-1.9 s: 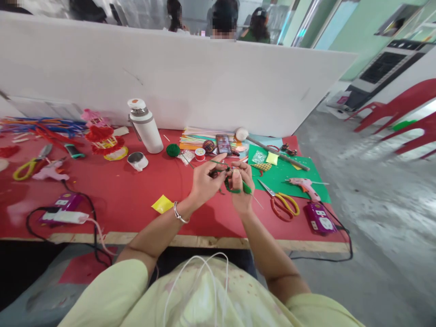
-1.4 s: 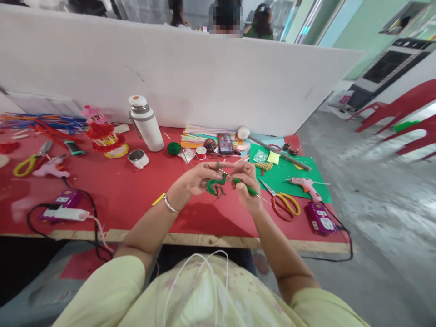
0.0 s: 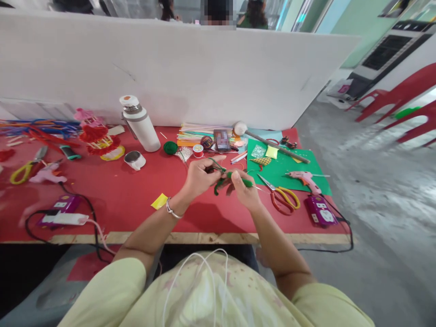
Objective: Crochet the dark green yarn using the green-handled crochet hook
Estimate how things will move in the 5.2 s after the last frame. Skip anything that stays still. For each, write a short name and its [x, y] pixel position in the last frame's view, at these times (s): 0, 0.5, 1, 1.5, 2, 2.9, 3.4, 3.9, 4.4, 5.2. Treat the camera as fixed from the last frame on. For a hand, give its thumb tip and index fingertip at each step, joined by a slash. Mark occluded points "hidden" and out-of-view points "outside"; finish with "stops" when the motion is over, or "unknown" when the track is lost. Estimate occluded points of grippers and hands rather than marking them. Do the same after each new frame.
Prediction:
green-handled crochet hook: [244, 182] [246, 179] [244, 174] [244, 176] [256, 184] [264, 191] [252, 178] [251, 179] [247, 173] [244, 175]
dark green yarn crochet piece: [222, 180] [234, 181] [236, 181] [232, 178] [228, 188] [230, 184] [231, 182] [229, 173] [229, 171] [224, 179]
right hand: [234, 173]/[223, 178] [242, 166]/[229, 177] [237, 164]/[230, 177] [241, 169]/[228, 180] [241, 185]/[230, 181] [243, 196]/[237, 193] [243, 170]/[229, 176] [244, 168]/[231, 178] [245, 162]/[233, 173] [237, 167]/[232, 180]

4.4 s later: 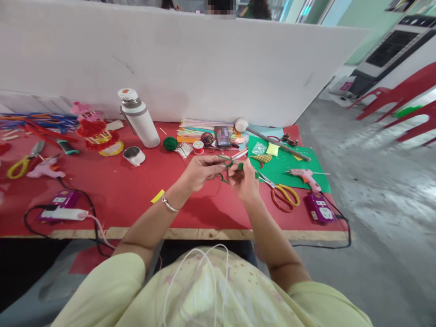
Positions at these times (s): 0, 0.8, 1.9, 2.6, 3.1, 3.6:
green-handled crochet hook: [249, 170] [245, 172] [255, 175] [242, 188] [243, 191] [246, 199]
dark green yarn crochet piece: [230, 167] [225, 176] [228, 174] [225, 171] [222, 174] [224, 176]
left hand: [228, 169]/[229, 162] [223, 175]/[226, 170] [222, 176]/[226, 170] [224, 169]/[222, 165] [219, 177]/[221, 171] [215, 176]/[219, 172]
right hand: [247, 159]/[233, 170] [238, 164]/[232, 177] [238, 169]/[230, 179] [229, 177]/[225, 179] [227, 188]/[222, 180] [231, 189]/[223, 182]

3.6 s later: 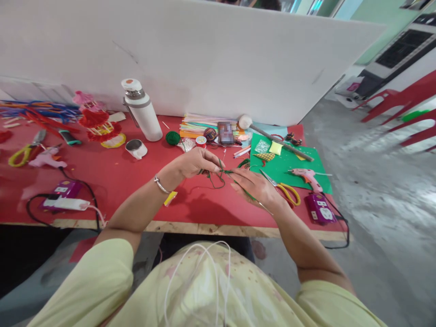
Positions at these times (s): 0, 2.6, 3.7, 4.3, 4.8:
green-handled crochet hook: [249, 195] [248, 183] [247, 179] [244, 183] [249, 186]
dark green yarn crochet piece: [227, 172] [236, 166] [235, 169] [231, 167] [229, 175]
left hand: [219, 171]/[222, 167] [236, 162]/[236, 157] [234, 160]/[232, 155] [229, 163]/[230, 156] [228, 170]/[230, 162]
right hand: [233, 185]/[226, 178] [242, 170]/[232, 169] [241, 165]/[229, 169] [238, 178]/[228, 171] [231, 188]/[231, 176]

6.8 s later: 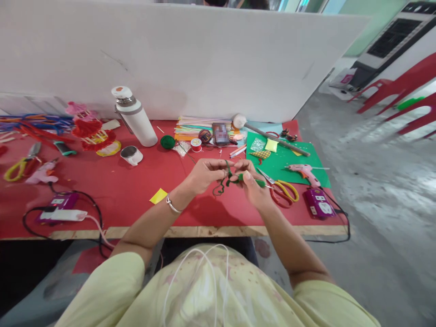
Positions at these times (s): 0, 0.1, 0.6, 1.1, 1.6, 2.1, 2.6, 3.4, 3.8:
green-handled crochet hook: [253, 181] [249, 180] [247, 180] [239, 187] [249, 190] [244, 192] [252, 193] [248, 179] [239, 178]
dark green yarn crochet piece: [230, 178] [231, 178] [228, 173] [223, 171] [220, 178] [225, 181] [220, 185] [226, 181] [221, 175]
left hand: [229, 173]/[233, 166] [227, 169]/[231, 164] [224, 168]/[226, 159] [220, 172]/[225, 167] [219, 176]/[224, 170] [222, 177]/[224, 170] [219, 178]/[224, 173] [228, 171]/[230, 168] [218, 176]/[220, 172]
right hand: [244, 173]/[232, 180] [241, 170]/[228, 174] [237, 168]/[225, 176] [231, 186]/[224, 177] [234, 191]/[227, 179] [230, 193]/[224, 179] [234, 195]/[231, 181] [237, 170]/[226, 178] [225, 171]/[221, 178]

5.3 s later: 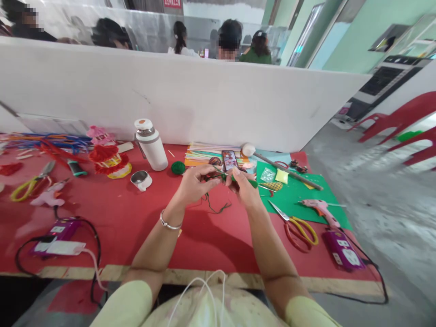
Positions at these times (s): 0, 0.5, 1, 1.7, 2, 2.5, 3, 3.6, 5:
green-handled crochet hook: [248, 182] [247, 183] [238, 190] [245, 182] [247, 180] [246, 182] [247, 183] [247, 184] [235, 205]
dark green yarn crochet piece: [230, 181] [222, 179] [221, 178] [217, 187] [220, 188] [218, 189] [219, 190] [220, 191] [224, 181]
left hand: [223, 180]/[223, 174] [219, 174]/[219, 168] [221, 173]/[213, 150] [217, 183]/[221, 167] [219, 183]/[222, 168] [219, 184]/[220, 167] [219, 184]/[221, 168] [217, 185]/[220, 171] [220, 179]/[217, 167]
right hand: [233, 167]/[226, 185] [232, 169]/[227, 186] [226, 175]/[221, 186] [240, 168]/[231, 187] [243, 168]/[234, 185] [240, 170]/[232, 189] [240, 171]/[232, 189] [237, 173]/[231, 190] [221, 190]/[223, 191]

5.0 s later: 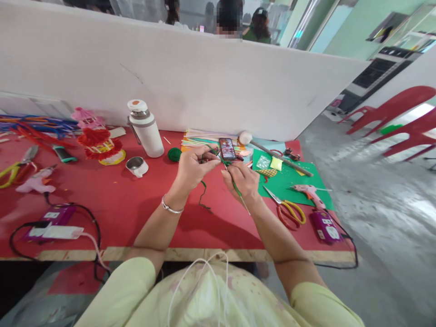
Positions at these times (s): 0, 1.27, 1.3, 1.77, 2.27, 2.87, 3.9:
green-handled crochet hook: [236, 187] [244, 184] [245, 185] [250, 174] [249, 173] [243, 172] [249, 181]
dark green yarn crochet piece: [225, 164] [222, 167] [222, 167] [221, 172] [220, 173] [226, 163] [223, 179]
left hand: [222, 162]/[218, 151] [219, 160]/[219, 154] [219, 160]/[219, 153] [226, 165]/[226, 153] [228, 164]/[227, 148] [224, 162]/[221, 142] [222, 173]/[230, 157]
right hand: [222, 173]/[224, 174] [234, 168]/[224, 177] [235, 168]/[223, 177] [245, 157]/[232, 172] [246, 156]/[232, 170] [246, 158]/[227, 154] [253, 179]/[229, 181]

